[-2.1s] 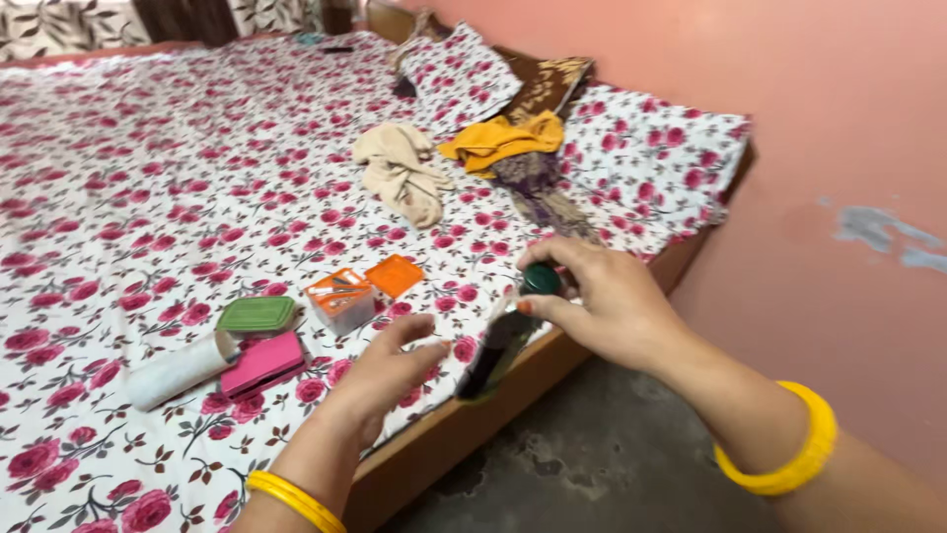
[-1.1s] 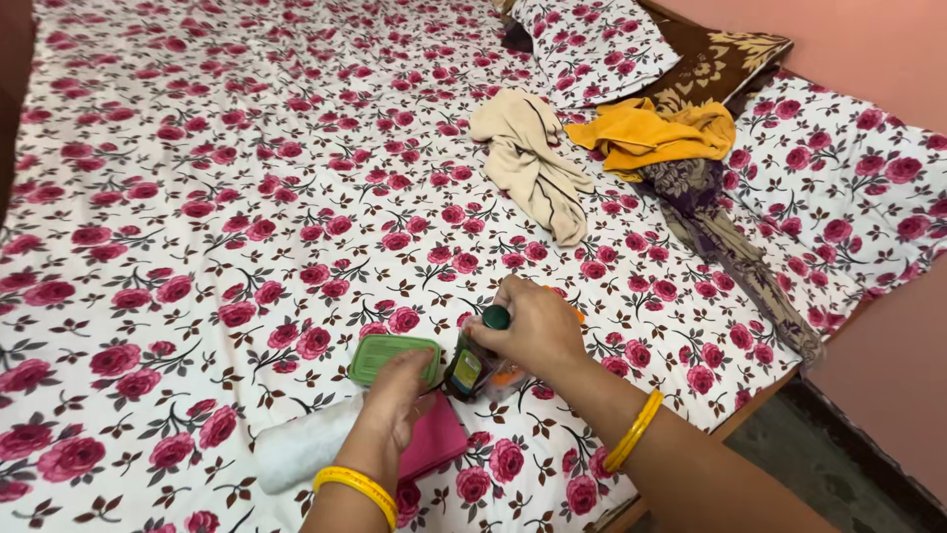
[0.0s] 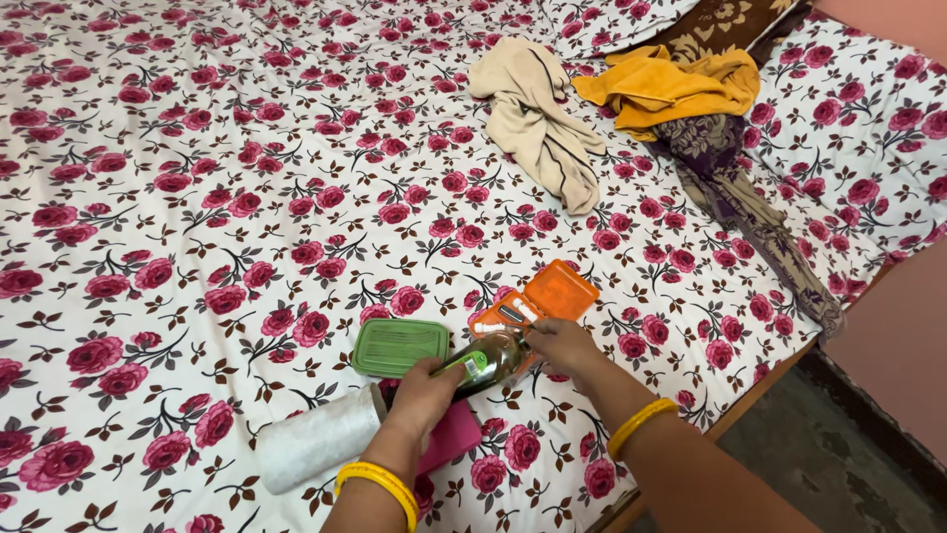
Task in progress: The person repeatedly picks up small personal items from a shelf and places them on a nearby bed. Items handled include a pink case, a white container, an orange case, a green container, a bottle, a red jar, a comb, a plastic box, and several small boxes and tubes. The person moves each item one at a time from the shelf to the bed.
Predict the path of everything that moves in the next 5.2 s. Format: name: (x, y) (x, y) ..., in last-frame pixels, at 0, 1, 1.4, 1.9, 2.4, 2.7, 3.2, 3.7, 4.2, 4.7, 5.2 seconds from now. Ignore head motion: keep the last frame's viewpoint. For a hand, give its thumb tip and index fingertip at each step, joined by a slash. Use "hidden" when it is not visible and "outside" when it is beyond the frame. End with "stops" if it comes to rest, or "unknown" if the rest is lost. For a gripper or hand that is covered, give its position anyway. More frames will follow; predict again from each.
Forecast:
dark oil bottle with green cap: (476, 364) (465, 420) stops
left hand: (460, 367)/(443, 363) (762, 342)/(723, 295) unknown
right hand: (527, 333)/(529, 336) (823, 354)/(792, 324) unknown

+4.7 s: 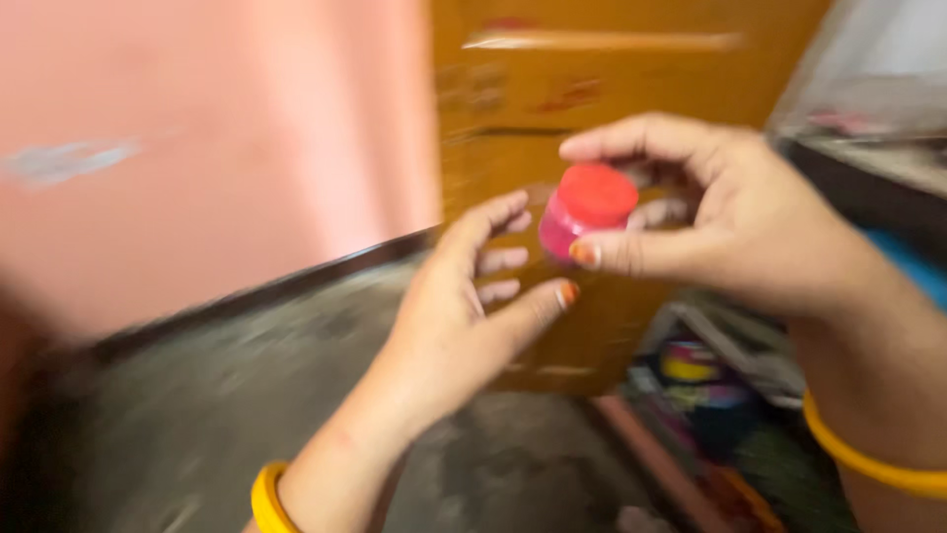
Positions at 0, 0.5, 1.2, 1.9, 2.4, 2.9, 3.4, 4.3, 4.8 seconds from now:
small jar with red lid: (586, 212) outside outside outside outside stops
left hand: (564, 300)/(521, 203) outside outside outside outside outside (380, 276)/(396, 210) outside outside
right hand: (599, 255)/(580, 169) outside outside outside outside outside (511, 257)/(522, 186) outside outside

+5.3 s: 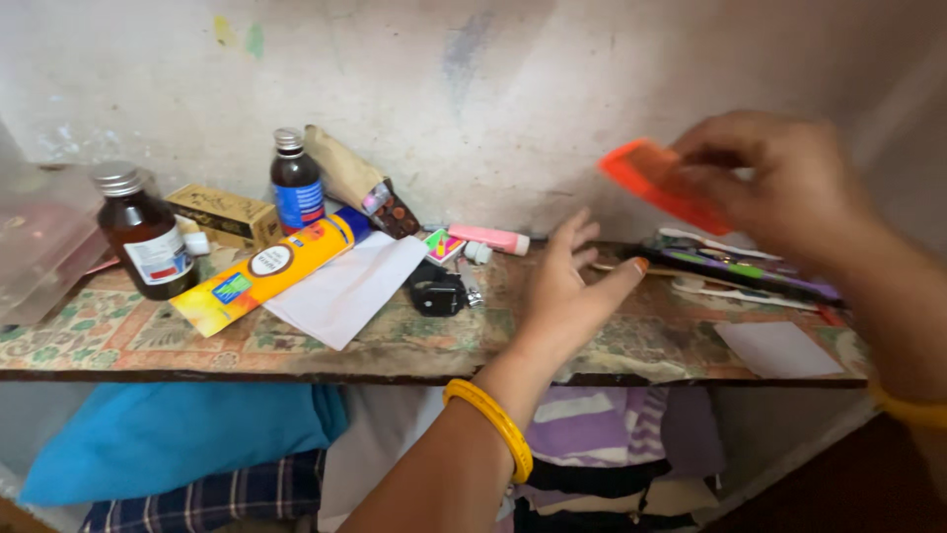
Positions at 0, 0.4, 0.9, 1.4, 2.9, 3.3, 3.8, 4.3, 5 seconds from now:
orange comb: (673, 188) (506, 184) outside hidden hidden hidden hidden hidden hidden
left hand: (635, 264)/(590, 214) (549, 204)/(555, 195) outside unknown
right hand: (687, 178)/(679, 155) (577, 208)/(575, 134) (248, 495)/(228, 492) unknown

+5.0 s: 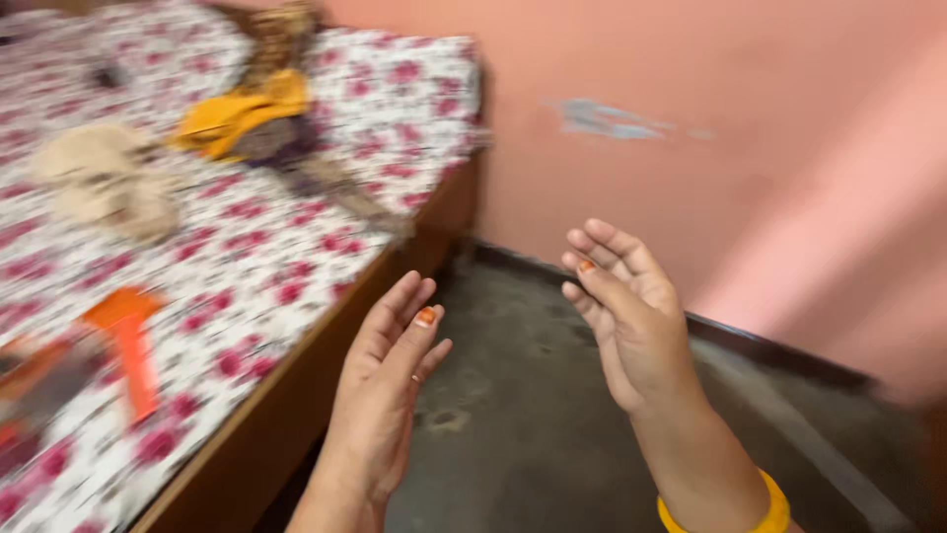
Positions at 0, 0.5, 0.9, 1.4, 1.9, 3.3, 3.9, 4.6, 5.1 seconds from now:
translucent plastic box: hidden hidden hidden hidden hidden (199, 354) (194, 318) (197, 309) (197, 309)
left hand: (425, 320)/(416, 277) outside unknown

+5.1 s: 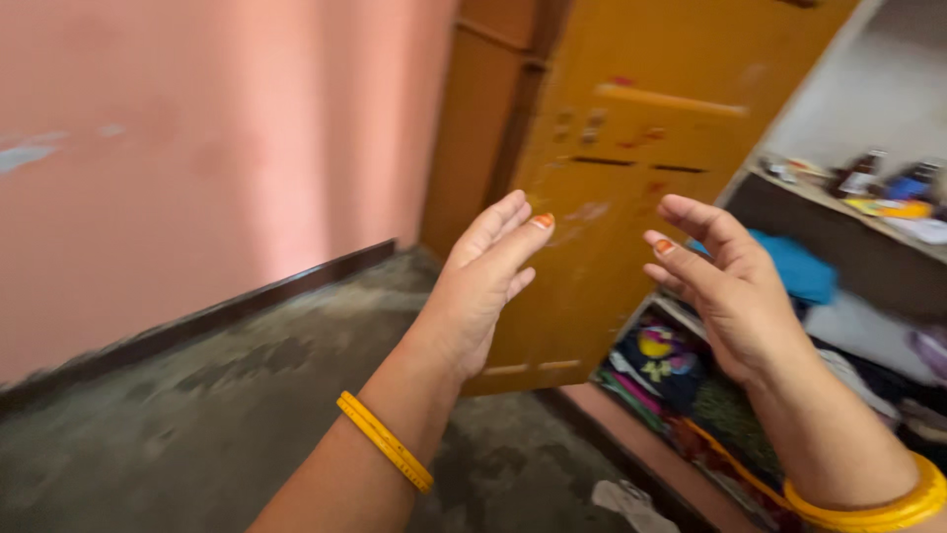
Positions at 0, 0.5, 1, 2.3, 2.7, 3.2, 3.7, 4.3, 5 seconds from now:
brown bottle with white label: (857, 175) (857, 175) (857, 175) (674, 238) (398, 505) hidden hidden outside outside
left hand: (534, 224)/(517, 198) (786, 144)/(763, 135) (895, 169)/(880, 153) (682, 260)/(657, 224) outside/(299, 528) outside unknown
right hand: (663, 248)/(662, 205) (850, 212)/(853, 190) outside (685, 215)/(656, 197) (406, 411)/(317, 397) unknown

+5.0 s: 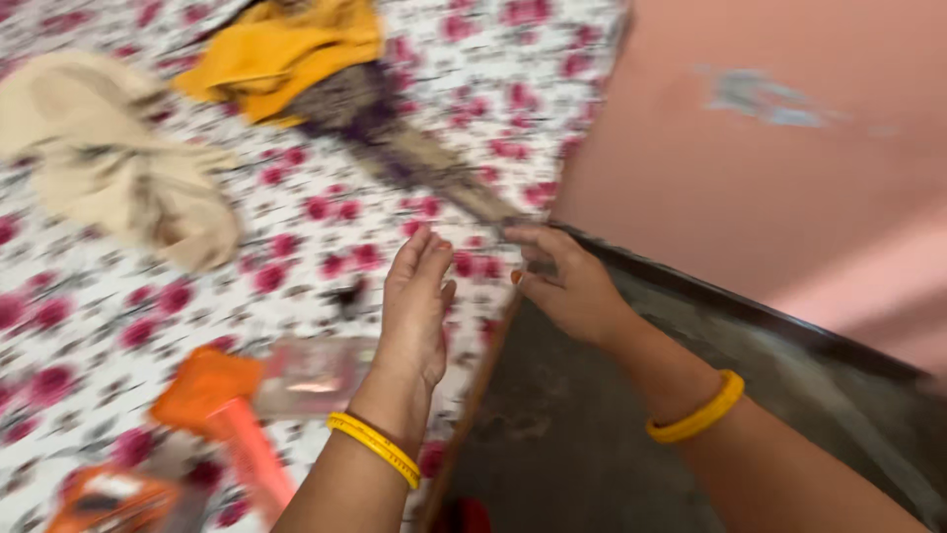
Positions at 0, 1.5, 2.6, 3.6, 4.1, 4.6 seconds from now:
brown bottle with blue label: hidden hidden hidden outside (594, 332) (403, 269)

